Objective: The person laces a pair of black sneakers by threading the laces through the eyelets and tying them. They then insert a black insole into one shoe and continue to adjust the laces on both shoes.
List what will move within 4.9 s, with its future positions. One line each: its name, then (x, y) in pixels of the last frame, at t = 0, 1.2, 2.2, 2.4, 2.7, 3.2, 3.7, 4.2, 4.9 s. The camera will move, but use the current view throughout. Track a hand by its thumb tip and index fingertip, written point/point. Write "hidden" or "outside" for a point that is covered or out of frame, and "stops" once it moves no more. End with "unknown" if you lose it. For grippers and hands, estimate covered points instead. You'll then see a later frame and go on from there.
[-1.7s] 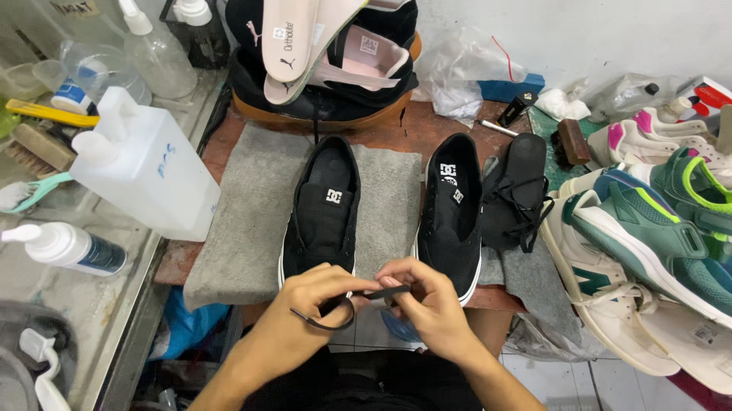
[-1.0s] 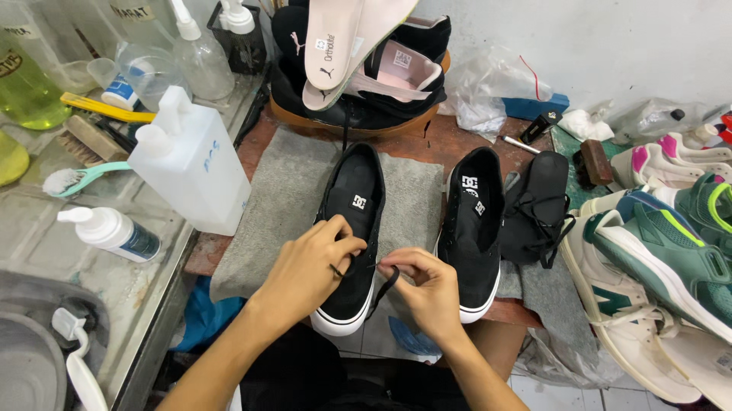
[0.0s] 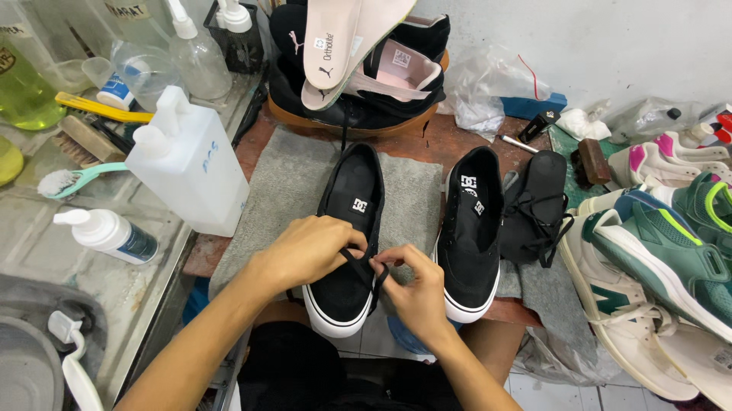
black DC sneaker: (348, 237) (344, 236) (331, 247) (332, 247) (339, 244) stops
black shoelace: (368, 274) (305, 245) (298, 257) (300, 257) (315, 260) (326, 241) (371, 264) (358, 242) (374, 246)
left hand: (353, 258)/(359, 257) (303, 223)/(329, 216) (307, 261)/(315, 254) (313, 265)/(320, 255) (318, 268)/(317, 263) (315, 260)/(323, 235) (337, 247)/(329, 243) (344, 218)/(344, 220) (350, 206)/(356, 199)
right hand: (374, 262)/(377, 263) (313, 300)/(321, 254) (331, 256)/(330, 254) (331, 256)/(329, 255) (331, 258)/(335, 255) (334, 248)/(339, 246) (350, 223)/(358, 220) (364, 252)/(367, 247) (375, 239)/(372, 228)

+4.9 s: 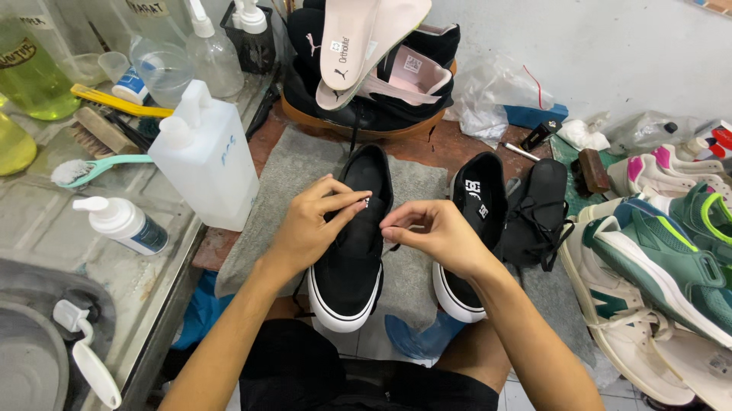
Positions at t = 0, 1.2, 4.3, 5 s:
black DC sneaker: (355, 237) (355, 239) (371, 205) (370, 205)
black shoelace: (385, 242) (357, 202) hidden (434, 222)
left hand: (363, 203)/(370, 196) (348, 226)/(353, 197) (342, 215)/(330, 178) (359, 238)/(357, 233)
right hand: (386, 236)/(383, 225) (357, 201)/(356, 195) unknown

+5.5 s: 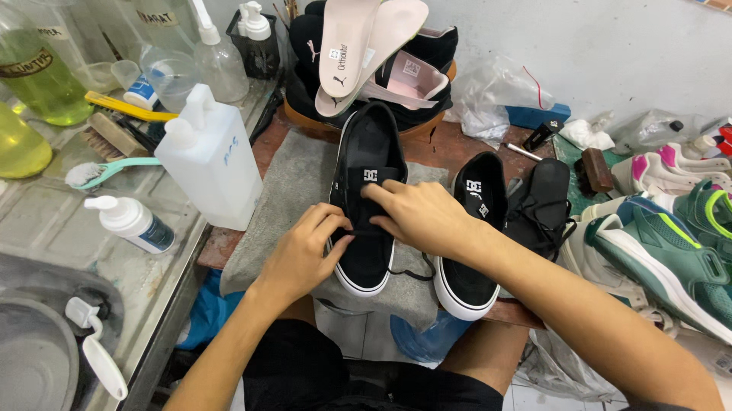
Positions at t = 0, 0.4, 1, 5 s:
black DC sneaker: (366, 200) (367, 200) (370, 202) (375, 221)
black shoelace: (395, 265) (411, 240) (408, 275) (377, 247)
left hand: (348, 238)/(349, 233) (351, 239)/(348, 226) (359, 237)/(360, 232) outside/(121, 16)
right hand: (378, 221)/(369, 194) (402, 196)/(400, 196) (394, 237)/(389, 227) (677, 87)/(666, 105)

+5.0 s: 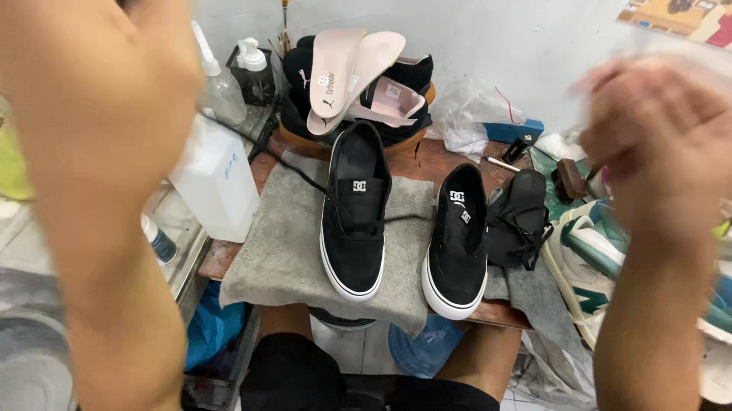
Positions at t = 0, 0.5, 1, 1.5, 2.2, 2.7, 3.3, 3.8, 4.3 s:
black shoelace: (357, 231) (388, 230) (388, 226) (361, 231) (389, 173) (362, 217) (328, 234) (349, 233) (366, 231)
left hand: outside/(163, 55) (372, 228)/(375, 220) (371, 225)/(367, 221) (348, 196)/(342, 172) (355, 247)/(357, 225) (348, 244)/(348, 231) (256, 150)/(268, 140) (328, 208)/(313, 179) (323, 237)/(326, 231)
right hand: (584, 97)/(581, 112) (393, 235)/(395, 233) (386, 229)/(380, 208) (372, 203)/(375, 202) (409, 139)/(404, 138) (383, 223)/(383, 229) (382, 230)/(382, 224) (386, 199)/(376, 192) (522, 221)/(513, 182)

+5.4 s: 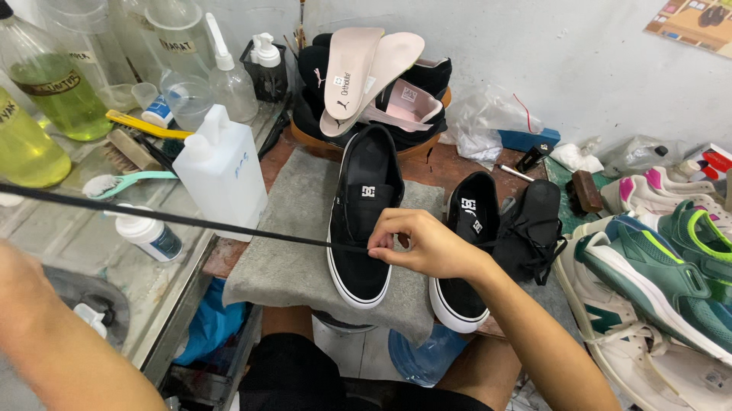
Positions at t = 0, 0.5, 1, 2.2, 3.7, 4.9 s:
black shoelace: (286, 237) (313, 249) (325, 249) (435, 222) (424, 238) (417, 234)
right hand: (368, 254)/(373, 256) (355, 233)/(357, 230) (353, 233)/(353, 230) (690, 150)/(692, 145) (441, 130)/(439, 126) (425, 96)/(420, 92)

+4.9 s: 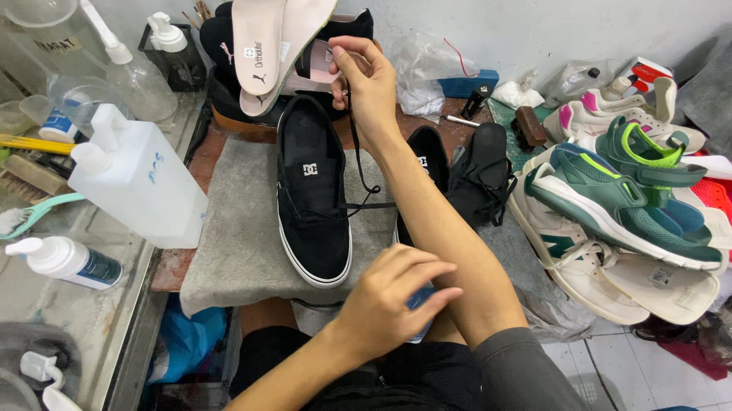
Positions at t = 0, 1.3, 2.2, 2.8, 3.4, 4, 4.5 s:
black shoelace: (360, 201) (360, 203) (361, 202) (361, 202) (356, 209) (331, 205) (317, 196)
left hand: (454, 287)/(449, 273) (437, 268)/(438, 264) (458, 270)/(458, 267) (381, 351)/(389, 336) (332, 191)/(334, 186) (259, 136)/(254, 141) (300, 190)/(303, 173)
right hand: (336, 50)/(330, 47) (348, 43)/(343, 40) (330, 49)/(325, 46) (328, 59)/(324, 61) (358, 194)/(354, 183) (345, 190)/(326, 171) (325, 200)/(328, 194)

